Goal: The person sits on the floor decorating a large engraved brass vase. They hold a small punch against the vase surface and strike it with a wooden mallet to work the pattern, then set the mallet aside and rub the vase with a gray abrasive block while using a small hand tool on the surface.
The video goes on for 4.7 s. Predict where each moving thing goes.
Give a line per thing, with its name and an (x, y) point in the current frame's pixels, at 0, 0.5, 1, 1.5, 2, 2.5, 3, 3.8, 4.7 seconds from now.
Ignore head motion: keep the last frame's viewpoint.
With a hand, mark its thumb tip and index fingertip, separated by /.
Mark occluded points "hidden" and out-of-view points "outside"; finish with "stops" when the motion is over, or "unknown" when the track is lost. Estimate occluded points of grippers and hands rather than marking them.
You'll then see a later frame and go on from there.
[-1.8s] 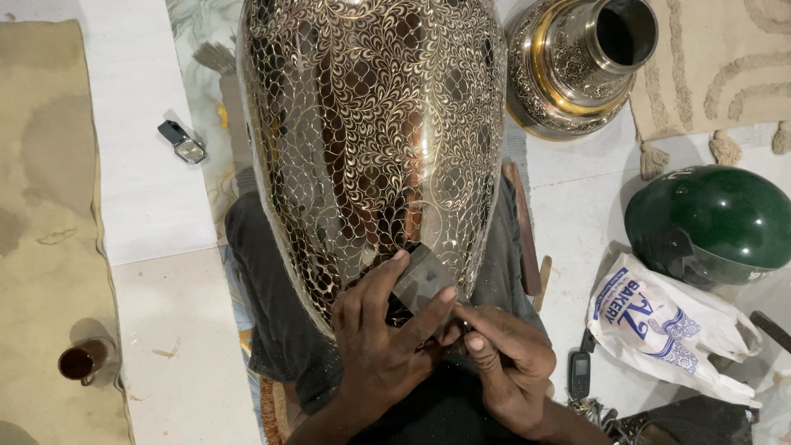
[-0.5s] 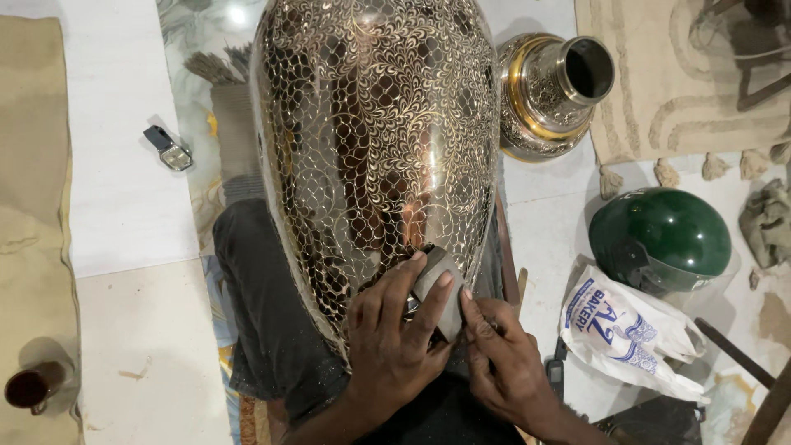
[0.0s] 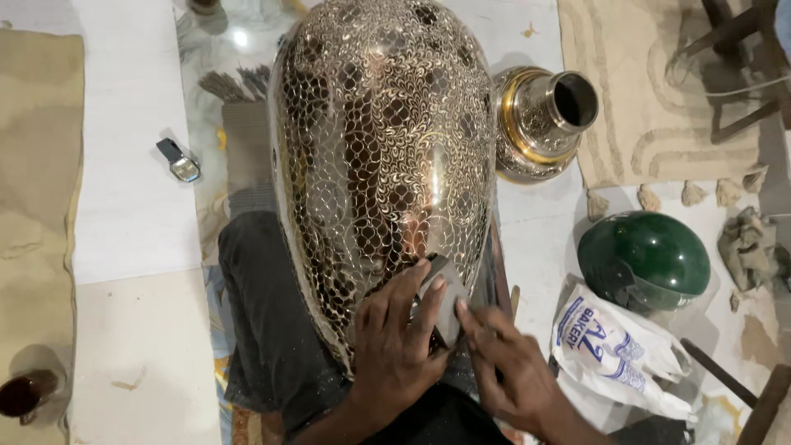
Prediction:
left hand: (455, 333)/(436, 278) (455, 334)/(425, 281) (456, 334)/(413, 279) (452, 322)/(417, 271) (460, 325)/(413, 272) (453, 319)/(415, 270) (457, 318)/(411, 270) (460, 328)/(412, 273) (452, 322)/(413, 266)
right hand: (480, 346)/(458, 297) (477, 346)/(455, 294) (466, 355)/(447, 293) (479, 343)/(461, 294) (468, 335)/(447, 283) (470, 343)/(456, 289) (468, 331)/(446, 281) (467, 338)/(445, 278) (479, 334)/(457, 281)

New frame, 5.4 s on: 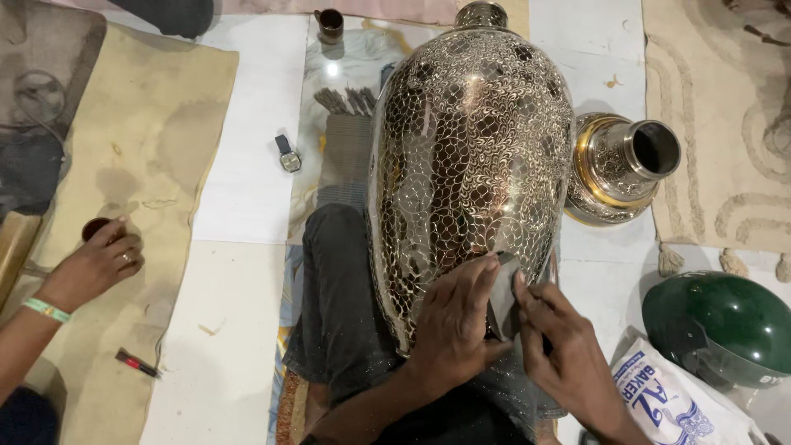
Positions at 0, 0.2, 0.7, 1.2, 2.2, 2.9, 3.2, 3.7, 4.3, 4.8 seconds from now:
left hand: (521, 345)/(487, 264) (518, 328)/(490, 260) (516, 335)/(492, 264) (514, 345)/(486, 268) (512, 339)/(504, 287) (514, 344)/(508, 295) (514, 347)/(510, 294) (516, 344)/(516, 299) (500, 339)/(499, 291) (505, 334)/(497, 287)
right hand: (531, 331)/(518, 297) (533, 335)/(522, 298) (532, 331)/(513, 294) (537, 334)/(516, 289) (526, 338)/(513, 316) (523, 342)/(506, 319) (521, 341)/(509, 319) (523, 349)/(515, 322) (519, 356)/(510, 306) (529, 364)/(508, 305)

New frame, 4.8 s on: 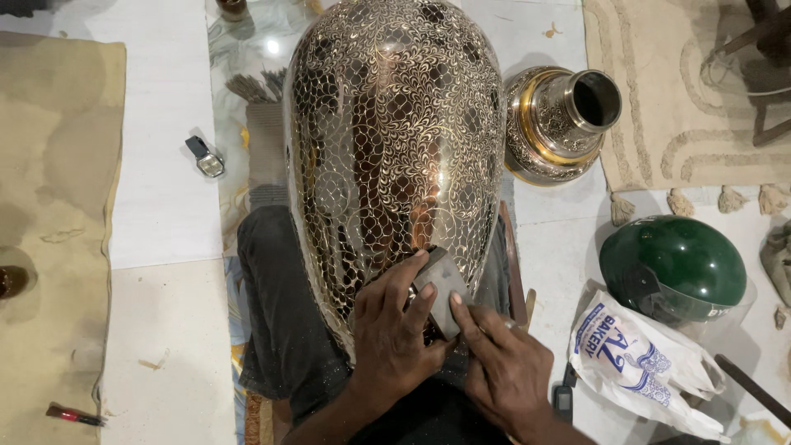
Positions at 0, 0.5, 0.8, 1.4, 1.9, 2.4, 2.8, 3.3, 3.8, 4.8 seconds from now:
left hand: (455, 320)/(427, 286) (463, 326)/(416, 281) (467, 322)/(414, 280) (461, 312)/(410, 281) (456, 319)/(414, 277) (454, 329)/(411, 274) (458, 319)/(409, 275) (463, 310)/(402, 258) (465, 323)/(395, 260) (466, 336)/(407, 262)
right hand: (483, 347)/(453, 291) (474, 342)/(453, 285) (473, 336)/(451, 283) (483, 344)/(456, 288) (477, 331)/(457, 280) (473, 329)/(450, 270) (473, 330)/(450, 272) (487, 339)/(461, 281) (484, 331)/(460, 275) (524, 323)/(514, 281)

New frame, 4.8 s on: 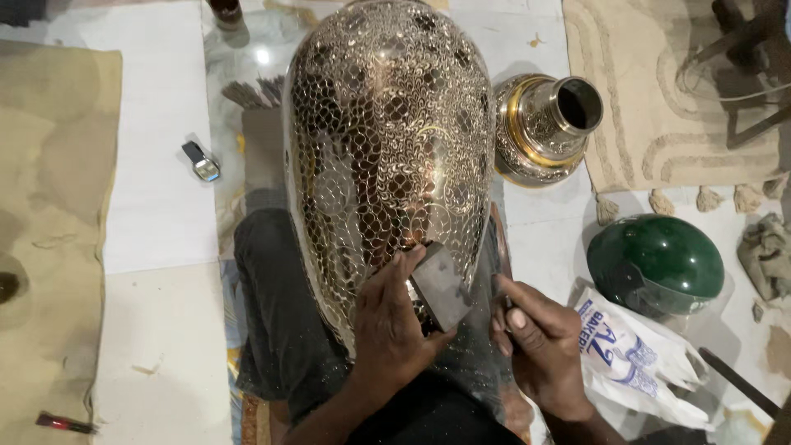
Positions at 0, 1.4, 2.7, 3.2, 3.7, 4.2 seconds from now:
small metal engraving tool: (507, 305) (488, 318) hidden hidden hidden hidden
left hand: (460, 331)/(403, 258) (450, 317)/(398, 259) (455, 327)/(407, 259) (456, 324)/(406, 257) (448, 321)/(407, 256) (456, 322)/(403, 257)
right hand: (516, 316)/(505, 276) (475, 331)/(468, 300) (475, 333)/(459, 291) (460, 328)/(447, 281) (474, 329)/(452, 282) (465, 329)/(446, 279)

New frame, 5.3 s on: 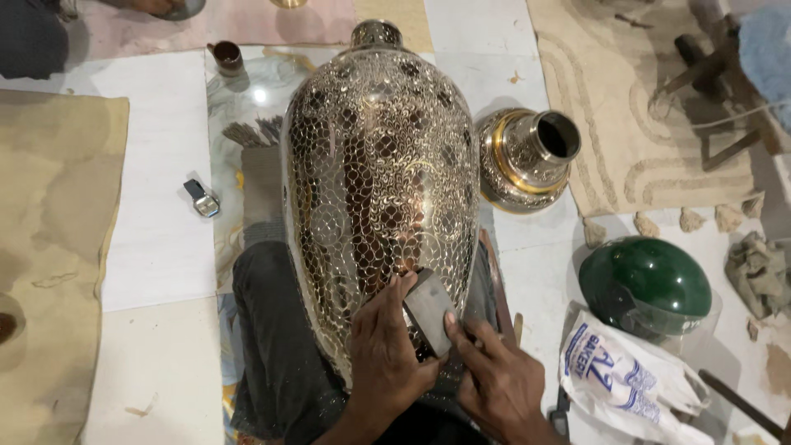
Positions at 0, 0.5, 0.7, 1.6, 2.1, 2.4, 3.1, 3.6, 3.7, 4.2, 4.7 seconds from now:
left hand: (445, 343)/(394, 280) (447, 349)/(391, 280) (445, 348)/(393, 281) (447, 349)/(397, 278) (455, 354)/(393, 277) (461, 348)/(391, 274) (445, 343)/(396, 272) (456, 351)/(390, 276) (449, 331)/(389, 270) (448, 348)/(387, 277) (447, 343)/(384, 273)
right hand: (469, 359)/(443, 309) (466, 347)/(443, 302) (469, 359)/(445, 307) (477, 352)/(449, 307) (467, 346)/(444, 303) (467, 342)/(444, 298) (474, 344)/(450, 299) (464, 345)/(439, 303) (476, 352)/(446, 305) (463, 347)/(440, 297) (463, 353)/(440, 304)

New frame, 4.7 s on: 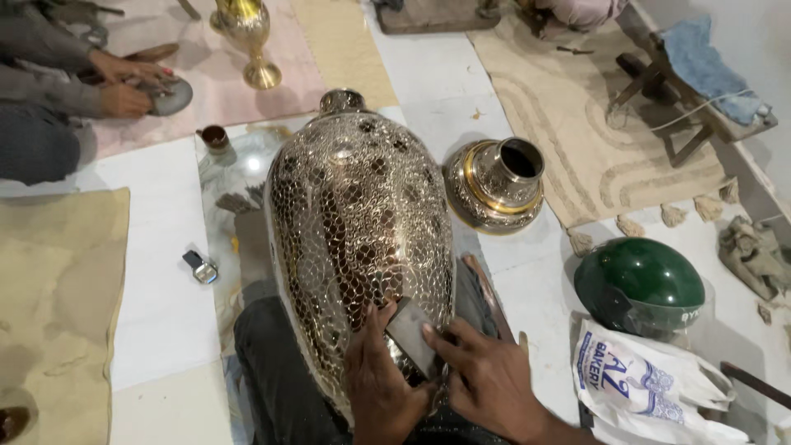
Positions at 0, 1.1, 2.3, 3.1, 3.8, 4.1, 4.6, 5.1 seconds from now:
small metal engraving tool: hidden hidden hidden (448, 398) (437, 380) (447, 383) (442, 385) (441, 382)
left hand: (442, 370)/(369, 310) (447, 369)/(372, 312) (446, 366)/(371, 308) (445, 385)/(382, 323) (437, 375)/(439, 346) (445, 379)/(419, 337) (452, 391)/(423, 342) (445, 383)/(421, 338)
right hand: (459, 378)/(429, 332) (459, 375)/(432, 329) (447, 325)/(412, 293) (456, 382)/(422, 371) (447, 373)/(421, 358) (460, 373)/(428, 368) (455, 383)/(430, 364) (452, 377)/(423, 361)

